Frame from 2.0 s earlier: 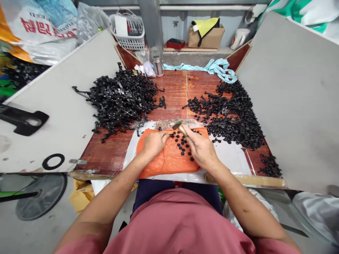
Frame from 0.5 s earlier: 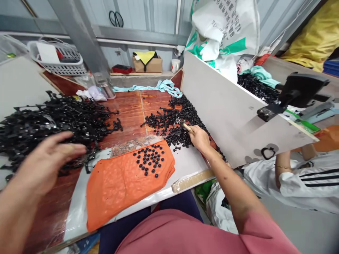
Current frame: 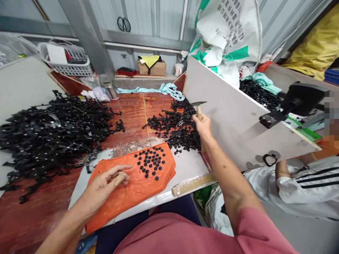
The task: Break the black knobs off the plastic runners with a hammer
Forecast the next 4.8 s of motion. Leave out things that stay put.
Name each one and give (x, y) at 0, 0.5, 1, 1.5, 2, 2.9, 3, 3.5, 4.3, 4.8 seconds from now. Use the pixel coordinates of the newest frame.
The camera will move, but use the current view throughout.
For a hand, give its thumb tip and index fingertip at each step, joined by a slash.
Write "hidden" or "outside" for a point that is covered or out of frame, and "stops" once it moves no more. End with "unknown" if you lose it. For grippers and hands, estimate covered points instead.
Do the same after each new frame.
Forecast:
green-headed hammer with wooden handle: (200, 115) (185, 142) (171, 165) (180, 162) (170, 159) (150, 152) (152, 155) (145, 155) (167, 166) (172, 170)
black plastic runner: hidden (159, 146) (118, 169) (128, 159) (129, 160) (131, 159) (130, 160) (128, 170) (127, 170) (134, 169)
left hand: (127, 173)/(131, 169) (136, 163)/(140, 157) (117, 165)/(121, 172) (125, 155)/(124, 164) (129, 155)/(128, 162) (129, 155)/(128, 164) (129, 155)/(128, 163) (128, 163)/(128, 157) (123, 164)/(124, 173) (132, 165)/(132, 172)
right hand: (193, 116)/(192, 118) (177, 144)/(177, 141) (164, 171)/(163, 167) (178, 165)/(176, 163) unknown

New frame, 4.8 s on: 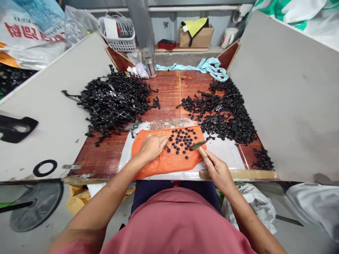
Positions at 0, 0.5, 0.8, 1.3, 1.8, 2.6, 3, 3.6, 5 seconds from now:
green-headed hammer with wooden handle: (204, 155) (189, 141) (188, 143) (188, 141) (188, 135) (185, 153) (213, 150) (209, 151) (186, 130)
black plastic runner: (167, 145) (168, 144) (168, 144) (168, 144) (172, 146) (167, 145) (168, 143) (169, 139) (169, 136)
left hand: (166, 140)/(165, 147) (168, 140)/(166, 147) (168, 139)/(165, 147) (168, 140)/(165, 148) (169, 142)/(166, 149) (164, 139)/(164, 133) unknown
right hand: (205, 158)/(200, 150) (192, 145)/(185, 133) (184, 142)/(178, 131) (184, 142)/(177, 132) (182, 139)/(177, 130) (176, 157)/(177, 153) (207, 154)/(205, 149) (206, 155)/(204, 149) (186, 136)/(179, 124)

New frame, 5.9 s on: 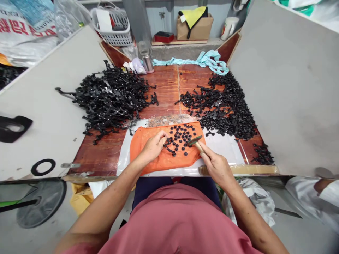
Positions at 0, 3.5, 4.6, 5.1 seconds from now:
green-headed hammer with wooden handle: (201, 149) (240, 113) (212, 138) (197, 162)
black plastic runner: hidden hidden (192, 147) (177, 168)
right hand: (203, 153)/(198, 141) (235, 117)/(238, 117) (199, 143)/(199, 140) (185, 164)/(184, 158)

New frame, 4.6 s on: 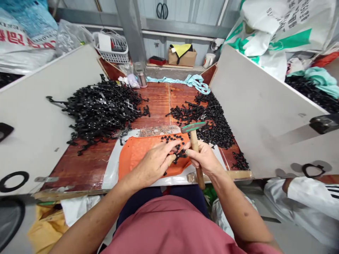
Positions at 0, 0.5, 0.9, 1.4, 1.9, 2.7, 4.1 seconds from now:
green-headed hammer with wooden handle: (195, 146) (184, 168) (182, 174) (195, 172) (195, 172) (194, 172) (193, 160)
black plastic runner: (179, 154) (166, 175) (167, 181) (161, 163) (164, 164) (163, 165) (154, 151)
left hand: (172, 155)/(181, 142) (164, 174)/(168, 167) (165, 181)/(167, 177) (158, 157)/(159, 158) (161, 158)/(161, 160) (161, 159)/(162, 161) (155, 153)/(159, 147)
right hand: (185, 150)/(186, 148) (173, 170)/(172, 165) (171, 177)/(173, 175) (192, 176)/(189, 173) (192, 175)/(189, 172) (192, 175)/(188, 170) (193, 163)/(191, 152)

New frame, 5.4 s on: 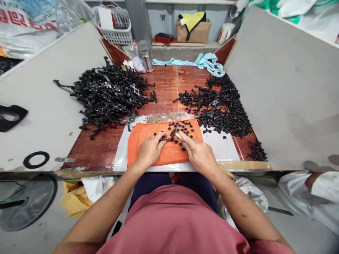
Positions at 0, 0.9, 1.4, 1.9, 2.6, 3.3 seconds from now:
green-headed hammer with wooden handle: (186, 142) (195, 133) (188, 151) (201, 152) (210, 157) (210, 157)
black plastic runner: (166, 140) (173, 153) (177, 153) (169, 144) (171, 142) (171, 142)
left hand: (165, 141)/(166, 135) (168, 151)/(172, 134) (176, 151)/(169, 140) (167, 143)/(165, 151) (170, 138)/(166, 145) (170, 139)/(166, 146)
right hand: (186, 145)/(179, 131) (187, 138)/(185, 128) (177, 154)/(178, 150) (196, 155)/(194, 143) (207, 161)/(205, 150) (208, 160)/(204, 151)

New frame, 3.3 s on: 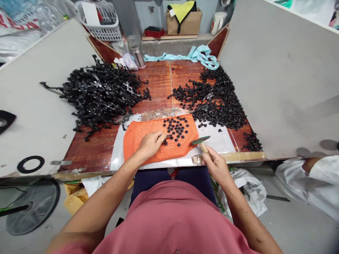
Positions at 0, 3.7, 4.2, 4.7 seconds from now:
green-headed hammer with wooden handle: (206, 151) hidden (183, 143) (205, 152)

